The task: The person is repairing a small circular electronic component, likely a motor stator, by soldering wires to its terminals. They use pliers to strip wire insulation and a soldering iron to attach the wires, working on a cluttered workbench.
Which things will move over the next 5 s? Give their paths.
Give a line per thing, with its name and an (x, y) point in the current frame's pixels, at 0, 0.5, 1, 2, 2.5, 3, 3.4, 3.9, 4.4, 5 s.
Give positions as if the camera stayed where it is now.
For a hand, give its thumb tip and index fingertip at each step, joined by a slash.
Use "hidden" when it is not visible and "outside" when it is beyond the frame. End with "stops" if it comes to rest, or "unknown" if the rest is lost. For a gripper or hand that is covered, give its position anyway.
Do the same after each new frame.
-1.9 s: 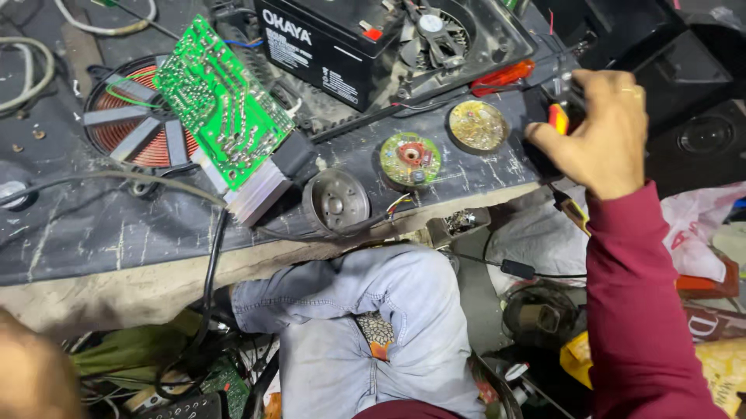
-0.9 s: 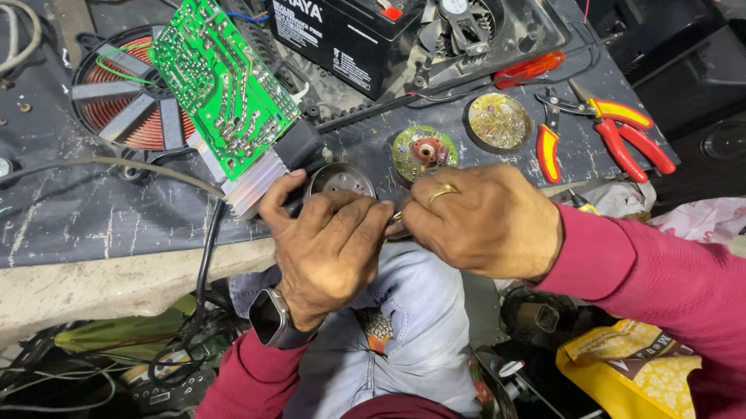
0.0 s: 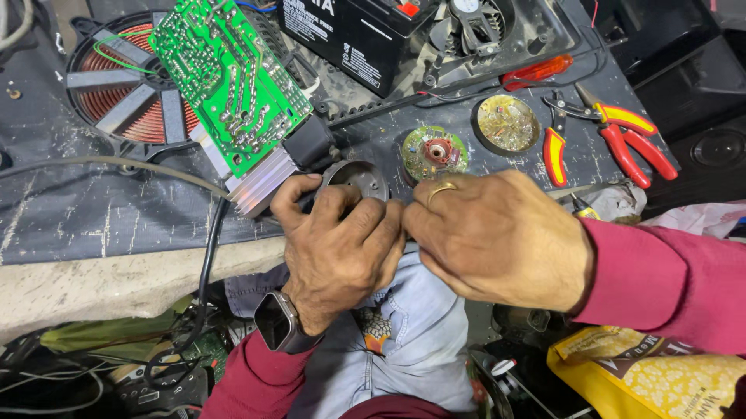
thin white wire: hidden (410, 209) (410, 219) (407, 224) (406, 227) (416, 231) (429, 236) (434, 233) (434, 233) (432, 218)
left hand: (400, 227)/(396, 205) (398, 225)/(392, 203) (392, 230)/(395, 216) (393, 233)/(393, 221) (394, 241)/(390, 222) (386, 241)/(385, 225) (371, 237)/(375, 223) (375, 242)/(374, 229) (369, 240)/(375, 209) (379, 236)/(377, 214)
right hand: (426, 247)/(425, 219) (415, 233)/(420, 194) (418, 223)/(423, 192) (438, 239)/(436, 225) (442, 238)/(445, 226) (452, 243)/(455, 234) (485, 241)/(452, 231) (521, 260)/(489, 243) (492, 238)/(467, 199) (461, 205)/(430, 192)

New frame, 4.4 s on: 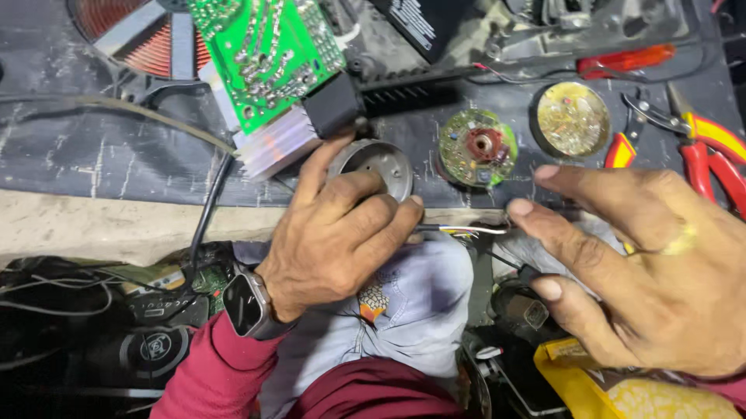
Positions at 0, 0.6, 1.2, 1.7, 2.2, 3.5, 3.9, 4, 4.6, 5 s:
thin white wire: (476, 229) (477, 230) (468, 232) (436, 254) hidden hidden hidden hidden (467, 316) (323, 395)
left hand: (398, 237)/(413, 205) (410, 235)/(415, 212) (415, 245)/(412, 220) (414, 256)/(415, 224) (386, 246)/(371, 234) (397, 265)/(382, 242) (427, 272)/(438, 236) (466, 364)/(484, 318) (290, 319)/(300, 309) (120, 388)/(127, 372)
right hand: (542, 269)/(528, 219) (524, 231)/(486, 204) (474, 252)/(460, 241) (429, 271)/(419, 278) (459, 284)/(459, 286) unknown

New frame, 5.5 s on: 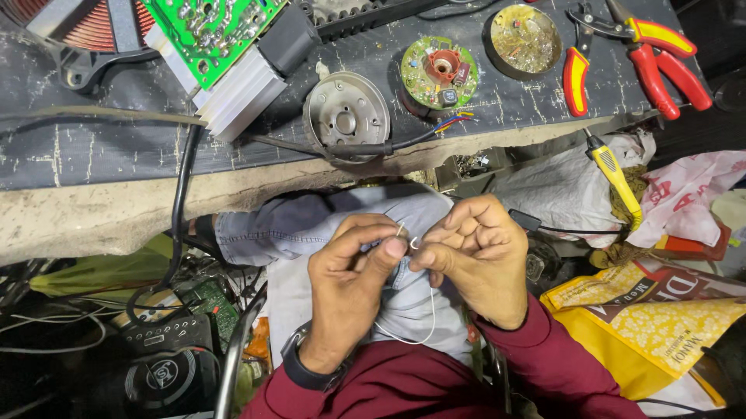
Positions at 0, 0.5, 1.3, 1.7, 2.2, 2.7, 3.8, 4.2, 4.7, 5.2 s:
red and yellow wire stripper: (601, 37) (601, 37) (601, 37) (674, 31) (459, 262) (461, 262) (461, 265) (453, 274) (470, 220) (458, 277)
thin white wire: (420, 341) (443, 349) (392, 208) (401, 299) (410, 214) (423, 222) (397, 244) (399, 270) (423, 198) (353, 220)
left hand: (397, 246)/(399, 231) (400, 257)/(406, 244) (386, 219)/(393, 210) (398, 219)/(403, 209) (411, 223)/(415, 216) (421, 232)/(426, 222) (432, 220)/(397, 256) (433, 225)/(400, 279) (457, 266)/(423, 309) (305, 241)/(322, 259)
right hand: (424, 247)/(445, 221) (417, 249)/(431, 225) (569, 102)/outside (576, 111)/(721, 13) (449, 295)/(436, 227) (452, 296)/(442, 253) (466, 308)/(446, 264) (462, 321)/(418, 244) (523, 269)/(473, 258) (536, 279)/(426, 263)

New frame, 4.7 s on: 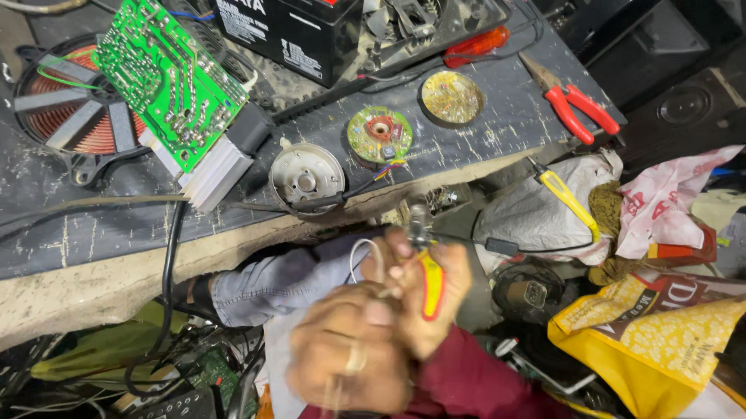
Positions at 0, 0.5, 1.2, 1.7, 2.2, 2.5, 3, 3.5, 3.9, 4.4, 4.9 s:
red and yellow wire stripper: (427, 258) (432, 312) (422, 308) (431, 314) (523, 253) (531, 241) (435, 310) (442, 305) (442, 313) (591, 81) (526, 99)
thin white wire: (364, 247) (329, 273) (371, 279) (384, 279) (365, 290) (366, 284) (401, 271) (406, 269) (402, 297) (365, 280) (362, 282)
left hand: (394, 296)/(377, 337) (288, 297)/(307, 312) (383, 288)/(386, 283) (394, 290)/(393, 281) (394, 288)/(368, 309) (374, 293)/(378, 289) (388, 285)/(393, 281) (396, 290)/(400, 279) (426, 310)/(394, 308) (390, 289)/(374, 275) (376, 279)/(368, 263)
right hand: (478, 295)/(437, 291) (498, 303)/(404, 303) (417, 352)/(410, 299) (422, 344)/(430, 316) (497, 289)/(503, 264) (493, 283)/(500, 222) (437, 343)/(432, 292) (439, 337)/(440, 308) (453, 356)/(451, 326) (575, 104)/(612, 74) (530, 115)/(545, 90)

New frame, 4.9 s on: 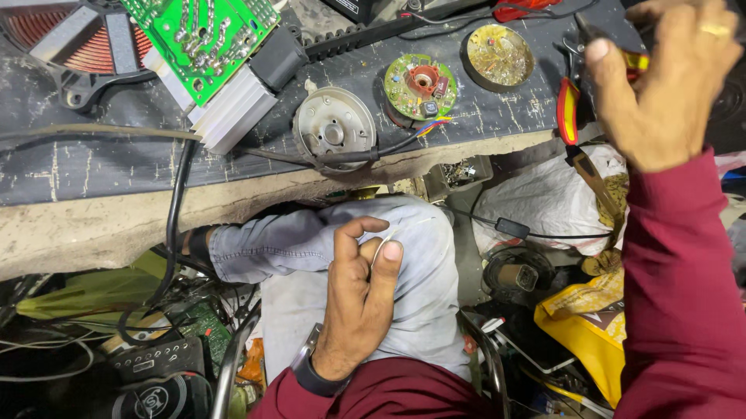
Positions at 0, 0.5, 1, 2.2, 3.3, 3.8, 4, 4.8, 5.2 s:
thin white wire: (380, 248) (424, 254) (292, 246) (418, 260) (392, 242) (408, 259) (384, 246) (443, 306) (454, 307)
round tin of soldering flux: (498, 56) (498, 56) (498, 56) (498, 56) (498, 56) (498, 56) (498, 56) (477, 201) (473, 209)
left hand: (397, 247)/(387, 229) (423, 262)/(427, 254) (404, 274)/(414, 250) (408, 269)/(408, 262) (362, 253)/(358, 244) (395, 259)/(394, 261) (380, 247)/(382, 244) (434, 211)/(426, 197) (438, 205)/(432, 194)
right hand: (591, 84)/(615, 57) (451, 240)/(440, 226) (436, 274)/(432, 257) (428, 257)/(432, 249) (422, 261)/(425, 255) (422, 255)/(430, 253) (505, 153)/(508, 157) (452, 238)/(494, 163) (451, 247)/(486, 172)

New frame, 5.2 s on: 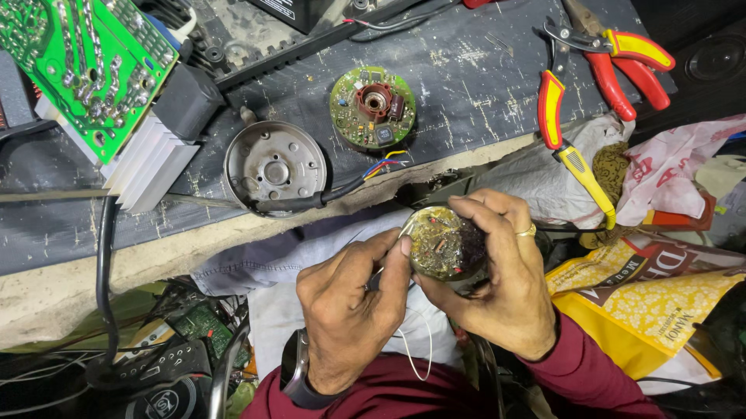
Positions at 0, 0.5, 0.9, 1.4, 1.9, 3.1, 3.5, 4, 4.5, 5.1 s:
thin white wire: (420, 372) (411, 381) (390, 361) (390, 361) (373, 280) (498, 178) (494, 152) (485, 144) (544, 125) (520, 92)
round tin of soldering flux: (444, 243) (445, 242) (446, 245) (432, 257) (527, 98) (507, 90) stops
yellow soldering iron: (584, 177) (584, 177) (584, 177) (584, 177) hidden (715, 270) outside outside outside (745, 206)
left hand: (402, 246)/(395, 233) (402, 245)/(394, 233) (404, 253)/(397, 248) (403, 251)/(395, 249) (395, 256)/(385, 247) (475, 188)/(473, 174) (473, 170)/(476, 149) (467, 168)/(466, 142) (516, 136)/(511, 127) (509, 112)/(500, 104)
right hand: (424, 279)/(458, 201) (429, 270)/(459, 204) (430, 269)/(457, 206) (425, 281)/(436, 225) (478, 137)/(587, 40) outside/(707, 280) outside outside/(737, 111) outside outside

